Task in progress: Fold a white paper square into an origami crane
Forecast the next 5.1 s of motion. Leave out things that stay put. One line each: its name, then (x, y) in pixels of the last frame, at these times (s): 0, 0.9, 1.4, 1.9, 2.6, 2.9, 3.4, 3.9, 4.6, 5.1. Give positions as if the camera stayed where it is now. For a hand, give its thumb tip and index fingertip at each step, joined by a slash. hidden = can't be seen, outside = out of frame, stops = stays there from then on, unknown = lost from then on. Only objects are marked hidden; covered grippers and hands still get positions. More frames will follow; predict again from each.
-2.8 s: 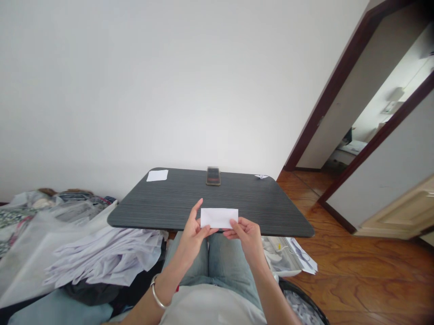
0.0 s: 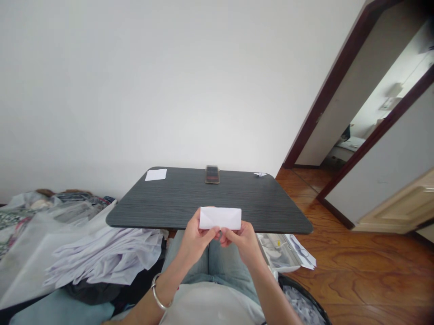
white creased origami paper: (220, 218) (211, 212) (215, 217) (217, 218) (223, 214) (217, 217) (219, 219) (213, 220) (212, 219) (218, 215)
left hand: (220, 226)/(215, 213) (213, 220)/(204, 206) (218, 227)/(209, 207) (215, 227)/(205, 206) (200, 218)/(193, 201) (212, 224)/(205, 211) (216, 228)/(209, 211) (214, 229)/(208, 209) (215, 229)/(208, 209) (205, 224)/(198, 204)
right hand: (220, 228)/(220, 235) (236, 222)/(236, 227) (223, 224)/(225, 232) (224, 225)/(224, 231) (229, 222)/(230, 230) (223, 226)/(224, 232) (219, 228)/(220, 236) (224, 228)/(229, 234) (225, 222)/(227, 233) (230, 220)/(231, 231)

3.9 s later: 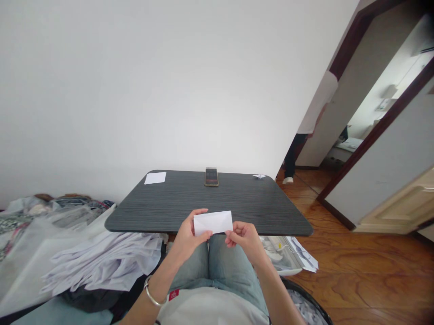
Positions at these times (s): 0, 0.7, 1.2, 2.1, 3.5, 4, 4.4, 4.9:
left hand: (214, 232)/(208, 212) (215, 232)/(208, 212) (205, 227)/(197, 206) (213, 223)/(213, 219) (216, 233)/(210, 211) (214, 232)/(207, 210) (213, 231)/(205, 209) (209, 227)/(201, 207)
right hand: (224, 230)/(229, 237) (225, 224)/(227, 235) (230, 222)/(231, 234) (228, 222)/(228, 234) (216, 234)/(216, 239) (226, 232)/(230, 237) (228, 229)/(229, 234) (227, 226)/(230, 235)

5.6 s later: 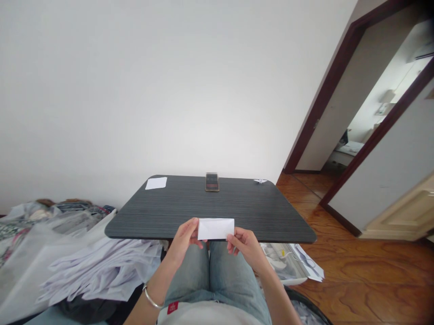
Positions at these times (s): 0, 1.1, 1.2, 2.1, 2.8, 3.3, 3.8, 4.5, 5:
left hand: (201, 221)/(208, 224) (206, 228)/(199, 234) (206, 229)/(200, 234) (205, 233)/(210, 220) (208, 240)/(207, 242) (210, 234)/(213, 229) (211, 230)/(211, 228) (216, 240)/(218, 240) (217, 236)/(215, 230)
right hand: (226, 235)/(230, 245) (225, 240)/(219, 235) unknown

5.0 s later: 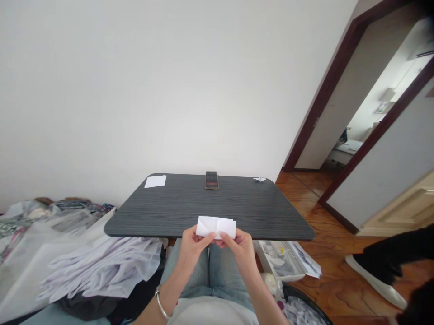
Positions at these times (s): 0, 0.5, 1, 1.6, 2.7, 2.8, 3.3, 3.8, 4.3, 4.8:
left hand: (217, 233)/(215, 228) (217, 232)/(214, 226) (220, 236)/(212, 225) (219, 235)/(216, 230) (220, 235)/(216, 232) (219, 234)/(216, 233) (217, 232)/(215, 231) (219, 235)/(215, 227) (214, 229)/(206, 218) (211, 228)/(204, 214)
right hand: (221, 233)/(218, 234) (221, 232)/(219, 234) (222, 233)/(220, 232) (223, 233)/(221, 235) (223, 232)/(222, 233) (223, 231)/(222, 233) (222, 232)/(221, 233) (222, 232)/(221, 233) (220, 232)/(222, 231) (222, 231)/(230, 216)

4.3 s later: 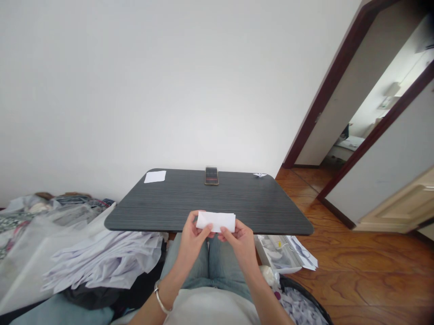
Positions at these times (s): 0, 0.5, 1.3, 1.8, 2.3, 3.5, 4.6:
left hand: (214, 223)/(206, 213) (211, 223)/(204, 209) (213, 225)/(202, 207) (213, 226)/(204, 208) (214, 229)/(207, 210) (211, 228)/(202, 204) (209, 223)/(199, 202)
right hand: (220, 226)/(221, 226) (221, 225)/(229, 211) (221, 226)/(220, 227) (219, 230)/(217, 229) (220, 227)/(217, 231) (215, 236)/(216, 240) (224, 227)/(228, 230)

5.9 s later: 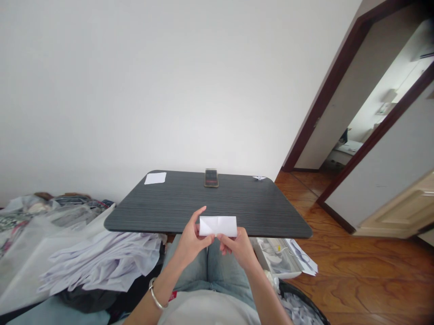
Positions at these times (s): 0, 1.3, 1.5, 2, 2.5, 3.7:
left hand: (216, 236)/(206, 208) (218, 238)/(209, 211) (216, 239)/(208, 211) (209, 233)/(199, 207) (218, 231)/(211, 212) (211, 223)/(213, 218)
right hand: (218, 235)/(220, 247) (218, 237)/(220, 248) (217, 236)/(221, 248) (222, 231)/(227, 244) (217, 234)/(221, 248) (224, 225)/(220, 227)

